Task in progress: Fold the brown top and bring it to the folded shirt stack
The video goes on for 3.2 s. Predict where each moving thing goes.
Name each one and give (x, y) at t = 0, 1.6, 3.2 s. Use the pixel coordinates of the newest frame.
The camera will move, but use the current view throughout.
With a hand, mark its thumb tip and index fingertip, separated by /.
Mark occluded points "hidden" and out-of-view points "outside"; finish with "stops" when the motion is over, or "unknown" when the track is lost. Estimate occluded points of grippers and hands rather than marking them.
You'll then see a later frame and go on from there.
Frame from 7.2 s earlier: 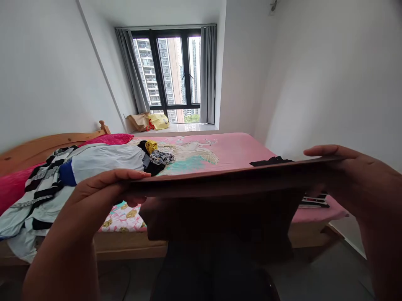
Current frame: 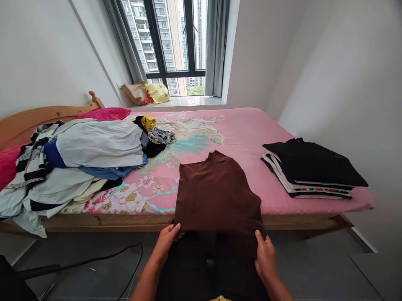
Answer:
brown top: (217, 203) (236, 135) (217, 191)
left hand: (182, 223)/(182, 230) (158, 139)/(162, 138) (188, 208)/(184, 213)

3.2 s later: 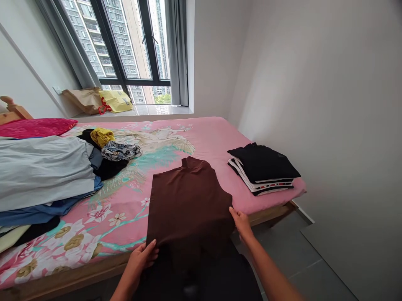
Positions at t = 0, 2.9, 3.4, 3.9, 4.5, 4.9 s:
brown top: (190, 209) (190, 185) (183, 197) (180, 205) (184, 206) (184, 208)
right hand: (229, 209)/(229, 215) (155, 183)/(152, 182) (148, 174)/(148, 173) (163, 210)/(161, 200) (193, 174)/(195, 169) (201, 186)/(201, 178)

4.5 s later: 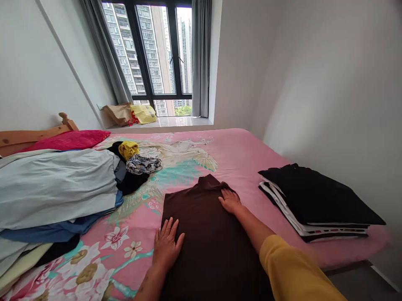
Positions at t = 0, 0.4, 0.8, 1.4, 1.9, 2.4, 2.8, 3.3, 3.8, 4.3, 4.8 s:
brown top: (209, 238) (209, 242) (208, 236) (212, 241) (210, 242) (207, 218) (207, 219) stops
left hand: (181, 233)/(178, 220) (182, 232)/(178, 219) (188, 232)/(182, 219) (161, 271)/(165, 250) (148, 296)/(169, 269) (164, 246)/(163, 256) (166, 244)/(163, 257) (170, 242)/(165, 245) (166, 245)/(164, 247) (167, 244)/(163, 245) (174, 254)/(178, 247)
right hand: (219, 197)/(221, 190) (230, 215)/(230, 203) (223, 238)/(221, 221) (282, 264)/(269, 240) (273, 276)/(254, 259) (254, 230)/(254, 236) (253, 231)/(252, 224) (257, 237)/(255, 228) (257, 237)/(256, 230) (259, 239)/(257, 230) (246, 255)/(238, 252)

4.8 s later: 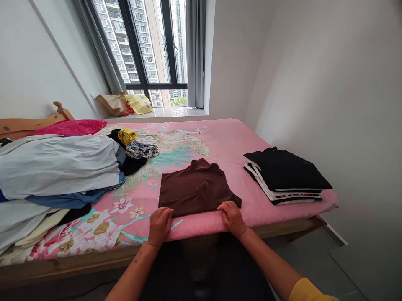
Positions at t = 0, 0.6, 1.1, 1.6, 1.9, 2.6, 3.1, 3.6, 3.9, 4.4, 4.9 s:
left hand: (169, 213)/(172, 209) (177, 210)/(175, 201) (176, 211)/(183, 202) (192, 210)/(193, 202) (198, 212)/(194, 199) (165, 205)/(166, 199) (164, 204)/(165, 199) (164, 202)/(164, 200) (192, 203)/(198, 201) (203, 187)/(202, 188) (206, 188)/(204, 186)
right hand: (224, 211)/(218, 209) (216, 203)/(214, 197) (220, 202)/(212, 199) (211, 213)/(206, 206) (210, 213)/(207, 205) (243, 205)/(240, 200) (238, 204)/(238, 202) stops

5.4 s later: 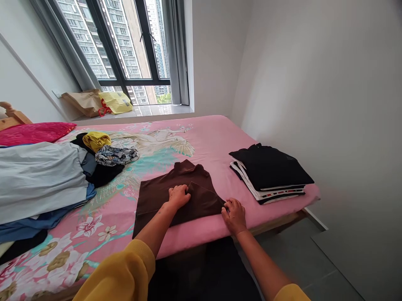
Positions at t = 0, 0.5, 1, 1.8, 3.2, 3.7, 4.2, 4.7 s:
brown top: (180, 196) (179, 194) (177, 196) (178, 194) (177, 198) (176, 218) stops
left hand: (188, 194)/(187, 193) (186, 194)/(186, 191) (195, 193)/(198, 187) (191, 188)/(188, 189) (138, 232)/(149, 221) (139, 266)/(145, 247) (154, 211)/(153, 200) (145, 194)/(145, 189)
right hand: (224, 208)/(224, 207) (225, 208)/(225, 207) (225, 208)/(225, 206) (226, 207)/(225, 205) (217, 211)/(207, 207) (222, 235)/(211, 228) (188, 204)/(186, 196) (191, 182)/(192, 177)

